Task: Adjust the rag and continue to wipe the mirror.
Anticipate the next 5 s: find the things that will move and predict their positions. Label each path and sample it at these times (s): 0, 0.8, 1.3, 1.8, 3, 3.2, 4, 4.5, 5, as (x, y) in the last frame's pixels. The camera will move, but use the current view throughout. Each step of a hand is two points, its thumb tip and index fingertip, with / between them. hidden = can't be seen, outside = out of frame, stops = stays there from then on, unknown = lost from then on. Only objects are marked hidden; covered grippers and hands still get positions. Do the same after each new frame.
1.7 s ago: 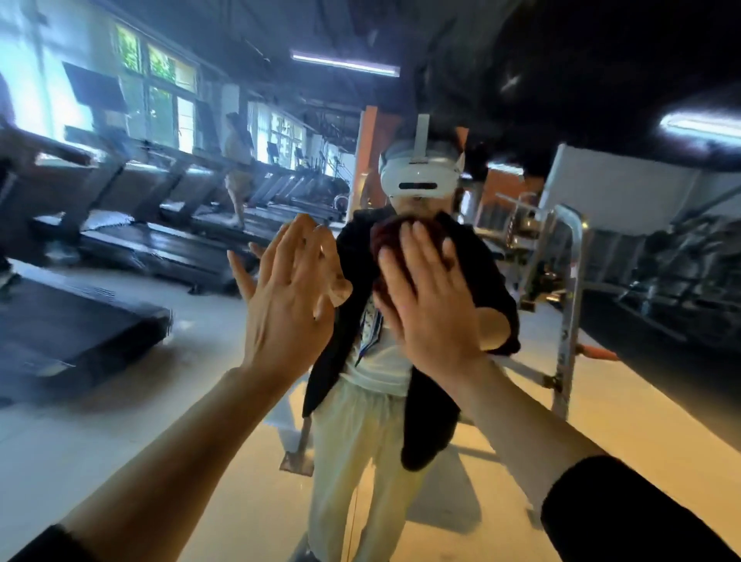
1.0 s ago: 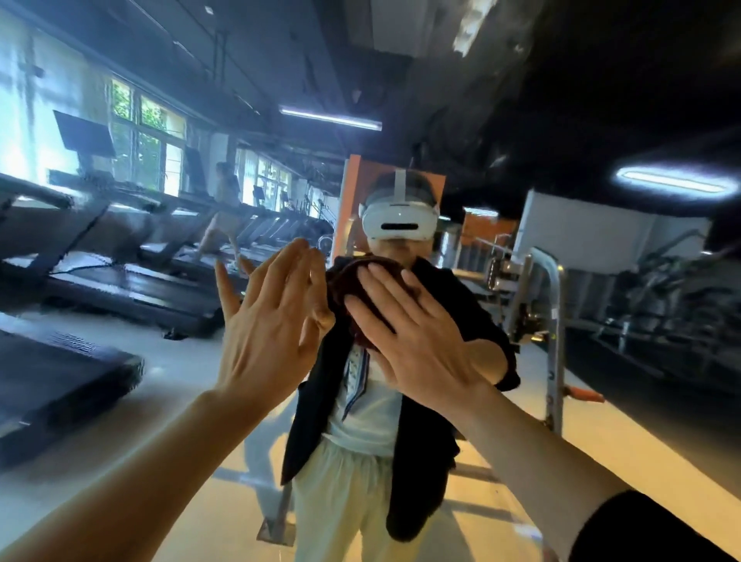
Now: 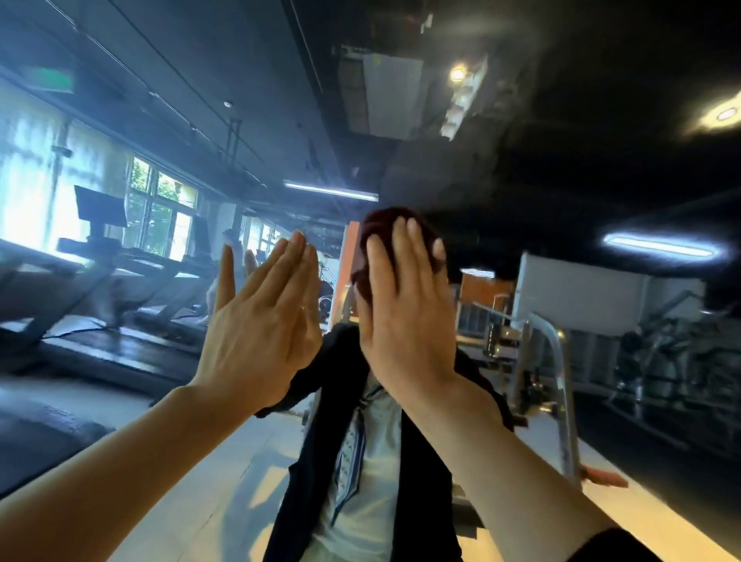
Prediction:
dark red rag: (398, 257) (365, 223) (523, 126) (274, 50) (450, 65) (308, 40) (257, 129) (135, 121) (418, 224)
left hand: (307, 298)/(307, 253) (288, 190)/(300, 143) (266, 134)/(279, 95) (175, 117)/(195, 88) (285, 123)/(304, 91) (170, 118)/(196, 91) (41, 185)/(71, 138) (84, 221)/(86, 156) (200, 264)/(208, 203)
right hand: (365, 281)/(381, 234) (351, 253)/(352, 208) (489, 75)/(540, 60) (232, 39)/(263, 24) (405, 26)/outside (250, 6)/outside (220, 75)/(281, 58) (90, 121)/(129, 83) (397, 185)/(448, 163)

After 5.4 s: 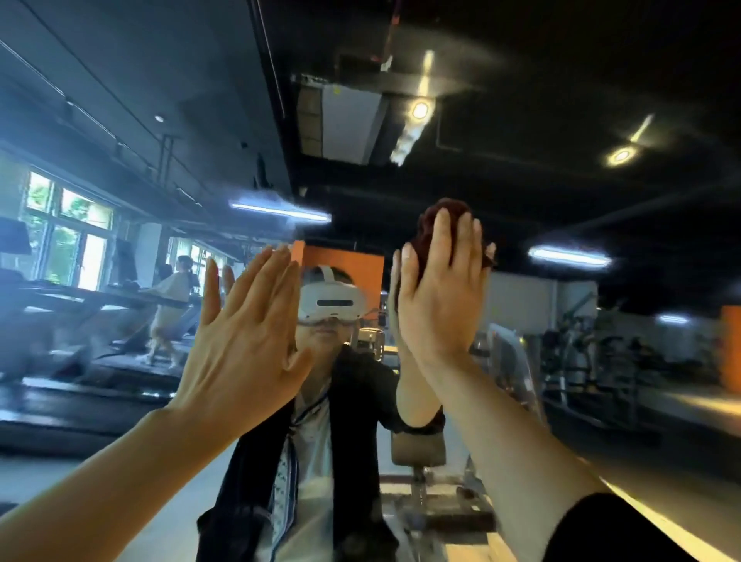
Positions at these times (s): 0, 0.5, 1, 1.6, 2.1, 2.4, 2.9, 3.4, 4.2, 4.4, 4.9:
dark red rag: (447, 249) (283, 280) (511, 306) (489, 367) (258, 382) (408, 416) (373, 477) (474, 539) outside (329, 558) outside
left hand: (318, 335)/(290, 264) (266, 402)/(226, 320) (413, 435)/(408, 350) (380, 478)/(355, 390) (267, 528)/(205, 448) (306, 540)/(289, 448) outside/(280, 494) outside/(305, 561) outside outside outside
right hand: (418, 243)/(448, 216) (247, 299)/(263, 249) (477, 312)/(497, 271) (457, 368)/(481, 330) (230, 417)/(237, 358) (375, 434)/(391, 382) (327, 505)/(350, 446) outside/(447, 514) outside outside/(303, 528) outside

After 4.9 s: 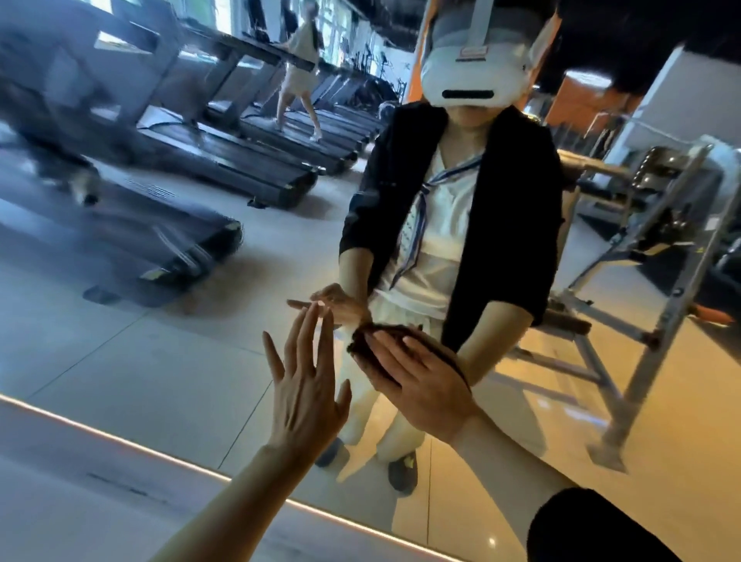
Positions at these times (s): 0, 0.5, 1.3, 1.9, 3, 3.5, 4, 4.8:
dark red rag: (403, 355) (451, 321) (579, 412) (730, 383) (677, 423) (523, 354) (368, 347) (335, 263)
left hand: (349, 387)/(325, 308) (387, 402)/(372, 326) (451, 439)/(476, 363) (538, 459)/(592, 390) (524, 482)/(527, 407) (426, 409)/(408, 337) (297, 358)/(279, 274) (251, 355)/(239, 275)
right hand: (388, 372)/(362, 345) (428, 340)/(423, 303) (562, 422)/(561, 393) (688, 379)/(733, 355) (629, 421)/(672, 399) (503, 365)/(501, 332) (350, 360)/(326, 327) (316, 257)/(335, 214)

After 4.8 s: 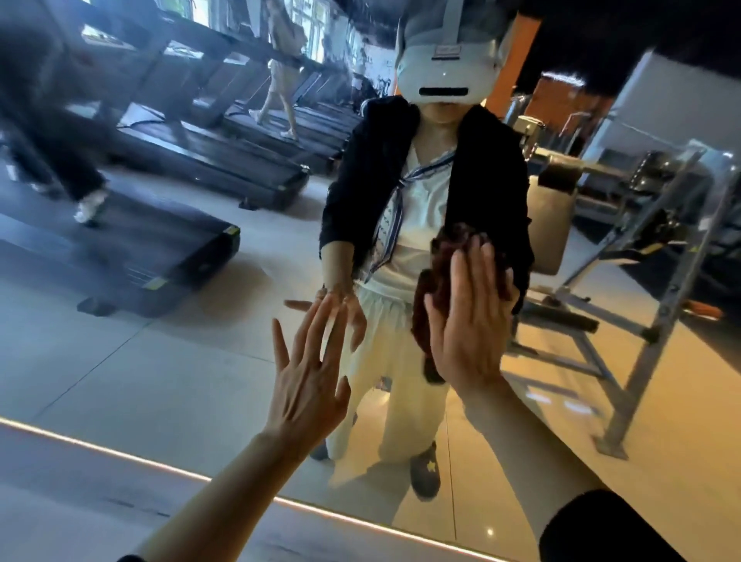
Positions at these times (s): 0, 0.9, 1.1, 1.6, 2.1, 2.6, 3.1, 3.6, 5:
dark red rag: (461, 292) (423, 380) (557, 397) (535, 372) (433, 375) (294, 327) (271, 326) (268, 335) outside
left hand: (345, 381)/(343, 302) (354, 403)/(347, 334) (390, 416)/(370, 348) (408, 397)/(392, 325) (377, 408)/(358, 333) (233, 337)/(192, 261) (229, 330)/(203, 254) (229, 335)/(209, 258) outside
right hand: (435, 286)/(463, 244) (426, 390)/(394, 371) (533, 405)/(536, 371) (504, 384)/(518, 351) (415, 387)/(398, 355) (275, 345)/(264, 309) (263, 344)/(244, 305) (268, 350)/(243, 319) outside

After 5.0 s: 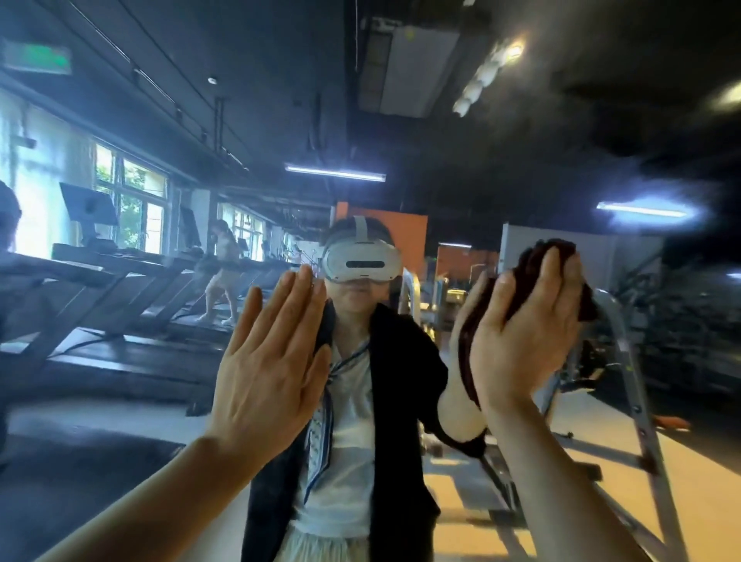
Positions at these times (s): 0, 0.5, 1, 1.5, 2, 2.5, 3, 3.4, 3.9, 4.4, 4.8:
dark red rag: (526, 307) (562, 267) (600, 226) (559, 187) (607, 103) (460, 114) (546, 137) (337, 64) (327, 113) (242, 155) (323, 179)
left hand: (324, 341)/(313, 280) (347, 292)/(355, 240) (406, 187)/(413, 129) (430, 185)/(416, 136) (432, 188)/(418, 140) (379, 164)/(360, 97) (281, 137)/(268, 82) (205, 154)/(191, 89) (196, 151)/(176, 80) (159, 170)/(158, 101) (198, 281)/(166, 198)

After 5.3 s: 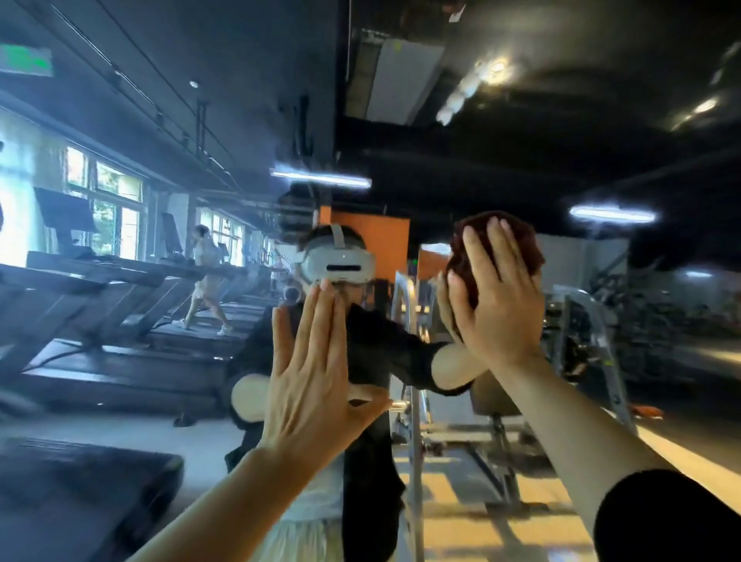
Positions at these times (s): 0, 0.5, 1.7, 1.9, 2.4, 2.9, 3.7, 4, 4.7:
dark red rag: (493, 264) (415, 303) (322, 409) (262, 428) (461, 492) (204, 535) outside outside (502, 559)
left hand: (390, 399)/(333, 291) (332, 436)/(273, 325) (265, 493)/(211, 398) (219, 561)/(151, 459) outside/(216, 472) outside/(122, 552) outside outside outside
right hand: (461, 262)/(475, 229) (370, 306)/(395, 271) (273, 426)/(296, 383) (214, 451)/(231, 403) (422, 491)/(451, 451) outside/(160, 507) outside outside outside/(469, 531)

